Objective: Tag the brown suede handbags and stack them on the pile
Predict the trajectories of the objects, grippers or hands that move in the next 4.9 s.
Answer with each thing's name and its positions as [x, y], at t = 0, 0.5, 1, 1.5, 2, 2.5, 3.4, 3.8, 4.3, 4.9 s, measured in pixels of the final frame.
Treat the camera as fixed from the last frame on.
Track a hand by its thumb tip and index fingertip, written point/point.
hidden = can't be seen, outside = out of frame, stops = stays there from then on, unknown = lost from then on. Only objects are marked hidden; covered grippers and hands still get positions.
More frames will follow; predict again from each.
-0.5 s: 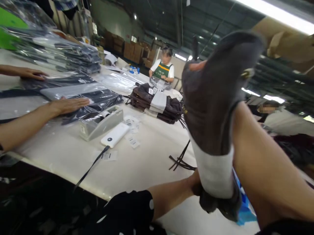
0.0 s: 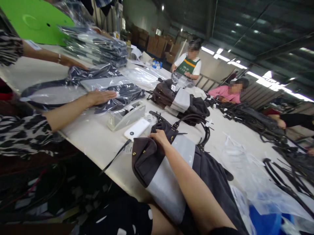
dark brown suede handbag with white wrap band: [184, 180] [185, 188] [187, 190] [188, 192] [186, 192] [188, 190] [177, 182] stops
long pale grey printed hang tag: [128, 149] [128, 149] hidden hidden hidden [126, 152] [142, 118] [129, 123] [126, 125] [103, 124]
left hand: [101, 93]/[117, 105] [149, 230]/[146, 232] [137, 157]/[139, 150] [134, 159]/[136, 153] [126, 160]/[133, 152] [135, 150]/[133, 148] [141, 111]/[137, 110] [128, 115]/[124, 113] [122, 116]/[119, 115] [96, 111]/[97, 113]
right hand: [149, 137]/[147, 136] [152, 155]/[151, 152] [149, 158]/[151, 147] [149, 158]/[152, 147] [150, 159]/[151, 147] [150, 158]/[151, 147] [143, 151]/[138, 146] [140, 149]/[140, 152] [136, 148]/[135, 149] [153, 118]/[153, 118]

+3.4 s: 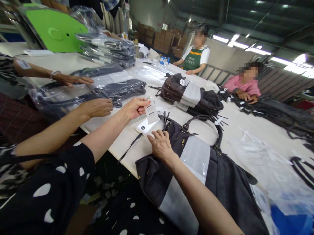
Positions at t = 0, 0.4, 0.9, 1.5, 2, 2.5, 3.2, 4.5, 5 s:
long pale grey printed hang tag: [152, 112] [140, 117] [138, 119] [118, 119] [130, 128] [163, 147] [185, 154] [182, 150] [185, 142]
left hand: [151, 105]/[147, 104] [139, 109]/[135, 108] [134, 110]/[131, 109] [112, 106]/[112, 108] [128, 114]/[126, 116] [171, 137]/[165, 137] [179, 127]/[178, 123] [182, 125]/[183, 126] [183, 124]/[183, 124]
right hand: [154, 144]/[149, 139] [151, 142]/[151, 145] [147, 142]/[146, 142] [162, 112]/[162, 113] [148, 111]/[147, 112] [182, 120]/[177, 121] [202, 136]/[199, 139] [189, 136]/[189, 133] [189, 139]/[190, 135]

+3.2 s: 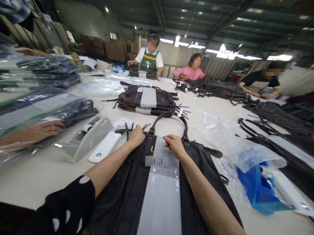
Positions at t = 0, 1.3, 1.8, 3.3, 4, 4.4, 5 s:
long pale grey printed hang tag: [156, 161] [151, 158] [152, 148] [150, 145] stops
left hand: [142, 136]/[142, 131] [146, 132]/[148, 132] [144, 131]/[146, 131] [149, 135]/[149, 134] [150, 136]/[151, 136] [150, 137]/[152, 138] [150, 138]/[151, 139]
right hand: [164, 137]/[163, 140] [152, 143]/[153, 139] [154, 145]/[155, 140] [153, 133]/[155, 134] [153, 134]/[154, 135] [152, 135]/[153, 136] [151, 137]/[152, 137]

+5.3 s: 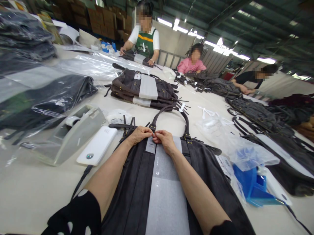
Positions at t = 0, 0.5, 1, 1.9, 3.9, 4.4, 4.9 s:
long pale grey printed hang tag: [151, 145] [152, 145] [151, 146] [151, 146] [138, 148] [136, 160] [136, 160]
left hand: [152, 134]/[154, 135] [151, 135]/[153, 136] [151, 134]/[153, 136] [151, 135]/[152, 137] [153, 131]/[151, 125] unknown
right hand: [155, 133]/[156, 133] [155, 133]/[156, 134] [154, 134]/[155, 135] [154, 134]/[155, 135] [139, 163]/[137, 164] [210, 156]/[205, 156] [231, 166]/[227, 163]

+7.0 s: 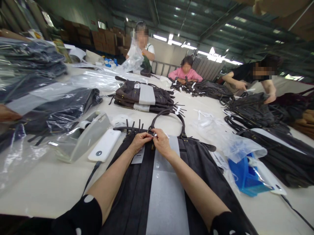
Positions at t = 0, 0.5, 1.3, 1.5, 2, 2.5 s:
left hand: [152, 138]/[152, 138] [151, 138]/[152, 138] [151, 138]/[151, 138] [150, 136]/[151, 134] [148, 132]/[151, 130] [150, 133]/[152, 130]
right hand: [157, 136]/[153, 130] [157, 138]/[154, 138] [152, 140]/[151, 141] [155, 136]/[153, 139] [159, 133]/[157, 136] [157, 134]/[155, 137]

